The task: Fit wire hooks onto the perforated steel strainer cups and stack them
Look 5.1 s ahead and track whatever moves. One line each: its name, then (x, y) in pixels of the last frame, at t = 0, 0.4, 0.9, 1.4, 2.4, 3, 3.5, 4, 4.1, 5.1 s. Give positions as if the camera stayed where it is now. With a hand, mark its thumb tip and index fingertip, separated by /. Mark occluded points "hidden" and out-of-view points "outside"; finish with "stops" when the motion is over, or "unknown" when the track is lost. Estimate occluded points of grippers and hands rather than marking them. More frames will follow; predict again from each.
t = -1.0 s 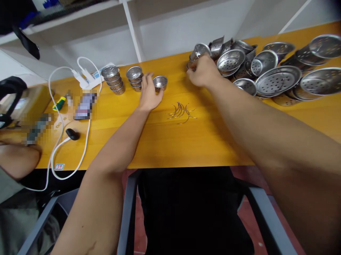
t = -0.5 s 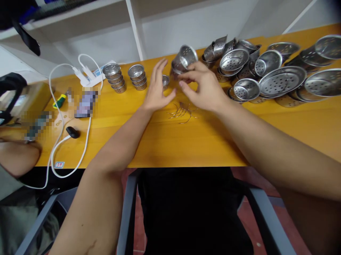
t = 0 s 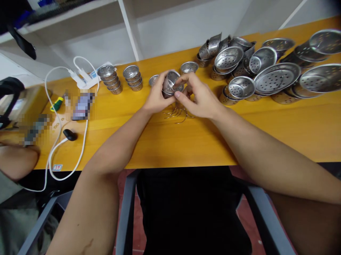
perforated steel strainer cup: (172, 81) (176, 86) (177, 89) (176, 88) (176, 88) (177, 89) (176, 86) (164, 77) (164, 77) (156, 72)
perforated steel strainer cup: (168, 91) (170, 95) (170, 98) (169, 97) (169, 96) (170, 97) (169, 94) (163, 88) (163, 88) (177, 84)
thin curved wire hook: hidden hidden hidden hidden hidden hidden (193, 80) (175, 103) (175, 104) hidden
left hand: (182, 92)/(176, 71) (183, 100)/(183, 77) (186, 104)/(182, 82) (183, 99)/(181, 80) (180, 102)/(180, 78) (182, 103)/(181, 79) (178, 102)/(175, 75) (173, 84)/(165, 63) (173, 83)/(166, 63) (166, 79)/(153, 59)
right hand: (168, 97)/(171, 86) (172, 94)/(172, 93) (174, 97)/(181, 97) (172, 95)/(173, 94) (176, 89)/(184, 98) (172, 91)/(187, 100) (196, 68)/(196, 91) (170, 102)/(180, 102) (170, 102)/(178, 100) (170, 98)/(183, 89)

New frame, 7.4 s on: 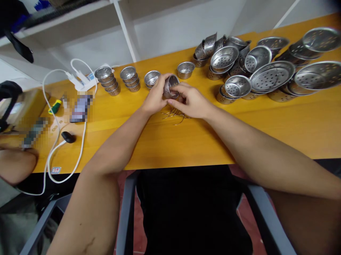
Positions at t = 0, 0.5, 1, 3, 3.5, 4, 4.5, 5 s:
perforated steel strainer cup: (171, 87) (172, 89) (174, 90) (152, 75) stops
thin curved wire hook: hidden hidden hidden (169, 108) (176, 95) (175, 100) (174, 100) hidden
left hand: (174, 97)/(173, 76) (177, 97)/(177, 79) (178, 99)/(179, 78) (160, 79)/(149, 61) (170, 88)/(164, 58) (162, 88)/(165, 63) (162, 88)/(166, 67) (176, 99)/(180, 93)
right hand: (164, 103)/(165, 94) (173, 82)/(178, 95) (168, 85)/(182, 99) (169, 109)/(173, 110) (172, 95)/(176, 94) (173, 98)/(175, 97) (170, 98)/(175, 97) (176, 88)/(180, 79)

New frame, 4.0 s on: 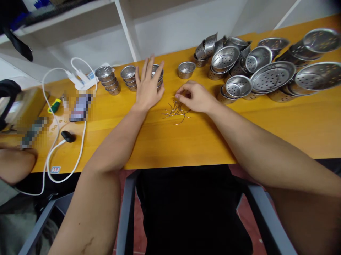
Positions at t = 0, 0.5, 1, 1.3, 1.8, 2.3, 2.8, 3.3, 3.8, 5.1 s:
perforated steel strainer cup: (186, 69) (186, 69) (186, 69) (186, 69) (191, 74) (170, 88) (172, 86) (174, 89) (175, 90) (170, 85)
left hand: (162, 88)/(166, 63) (163, 88)/(166, 67) (177, 99)/(181, 93) (168, 97)/(172, 92) (168, 98)/(172, 89) (173, 101)/(175, 77) (174, 97)/(175, 75) (176, 102)/(177, 77) (176, 102)/(177, 79) (168, 91)/(164, 75)
right hand: (174, 98)/(176, 97) (171, 98)/(175, 97) (177, 88)/(181, 79) (180, 87)/(182, 73) (179, 91)/(181, 80) (169, 100)/(170, 101) (173, 78)/(178, 90) (172, 84)/(173, 88) (171, 83)/(172, 82) (187, 96)/(186, 94)

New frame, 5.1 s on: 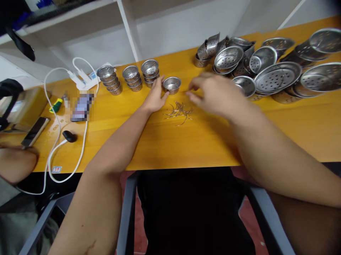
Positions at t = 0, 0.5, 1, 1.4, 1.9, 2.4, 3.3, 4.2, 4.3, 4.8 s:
perforated steel strainer cup: (245, 86) (237, 85) (178, 82) (176, 85) (178, 88) (178, 87) (178, 85) (129, 63) stops
left hand: (171, 91)/(167, 75) (171, 93)/(168, 74) (182, 96)/(178, 67) (180, 93)/(178, 66) (184, 99)/(184, 76) (182, 97)/(184, 74) (181, 97)/(178, 73) (147, 80)/(154, 71) (139, 66)/(151, 63) (143, 67)/(154, 67)
right hand: (189, 96)/(189, 94) (226, 97)/(230, 97) (183, 93)/(178, 92) (169, 101)/(168, 86) (171, 89)/(174, 93) (181, 69)/(185, 93) (183, 63)/(188, 95) (186, 77)/(184, 95) (185, 77)/(184, 95) (182, 80)/(183, 97)

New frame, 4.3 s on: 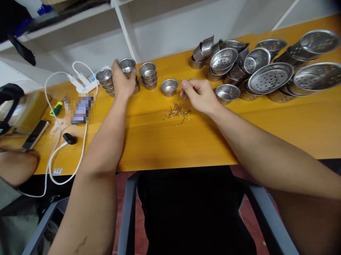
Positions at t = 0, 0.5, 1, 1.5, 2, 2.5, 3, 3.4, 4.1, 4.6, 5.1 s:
perforated steel strainer cup: (228, 94) (228, 94) (228, 94) (215, 84) (207, 79) (172, 92) (171, 92) (172, 92) (147, 63) stops
thin curved wire hook: (182, 82) (179, 85) (174, 101) hidden hidden hidden hidden hidden hidden hidden hidden
thin curved wire hook: hidden hidden hidden hidden hidden hidden hidden (195, 73) (179, 92) (177, 94) (175, 96)
left hand: (137, 70)/(148, 66) (140, 71)/(151, 70) (149, 76)/(149, 71) (167, 90)/(170, 79) (171, 95)/(171, 74) (180, 103)/(178, 83) (177, 104)/(178, 84) (179, 102)/(176, 81) (149, 75)/(146, 57) (153, 79)/(153, 58) (153, 76)/(153, 60)
right hand: (180, 80)/(180, 97) (178, 82)/(180, 98) (168, 97)/(183, 104) (193, 93)/(195, 90) (191, 88)/(195, 84) (167, 103)/(170, 98) (168, 102)/(179, 102) (192, 67)/(194, 84) (176, 87)/(184, 97) (172, 91)/(183, 100) (169, 92)/(180, 101)

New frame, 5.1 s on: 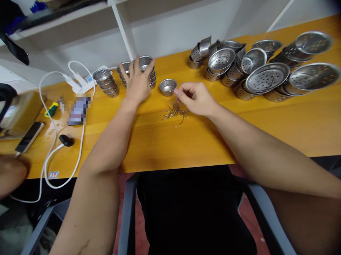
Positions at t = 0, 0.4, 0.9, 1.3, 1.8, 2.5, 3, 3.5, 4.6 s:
perforated steel strainer cup: (168, 87) (168, 87) (168, 87) (170, 86) (165, 83) (161, 81) (161, 81) (161, 81) hidden
perforated steel strainer cup: (221, 60) (221, 60) (221, 60) (221, 58) (219, 57) (214, 54) (171, 87) (170, 92) (165, 79)
thin curved wire hook: (175, 96) (171, 107) hidden hidden hidden hidden hidden hidden hidden
left hand: (152, 76)/(151, 61) (154, 76)/(152, 61) (151, 76)/(144, 48) (172, 95)/(178, 88) (169, 101)/(174, 98) (171, 98)/(178, 86) (177, 97)/(174, 76) (178, 103)/(177, 82) (170, 89)/(159, 65)
right hand: (169, 92)/(179, 101) (168, 107)/(176, 108) (189, 81)/(189, 75) (195, 83)/(199, 81) (192, 81)/(196, 76) (190, 73)/(192, 65) (166, 102)/(164, 89) (169, 103)/(174, 103) (170, 100)/(181, 105)

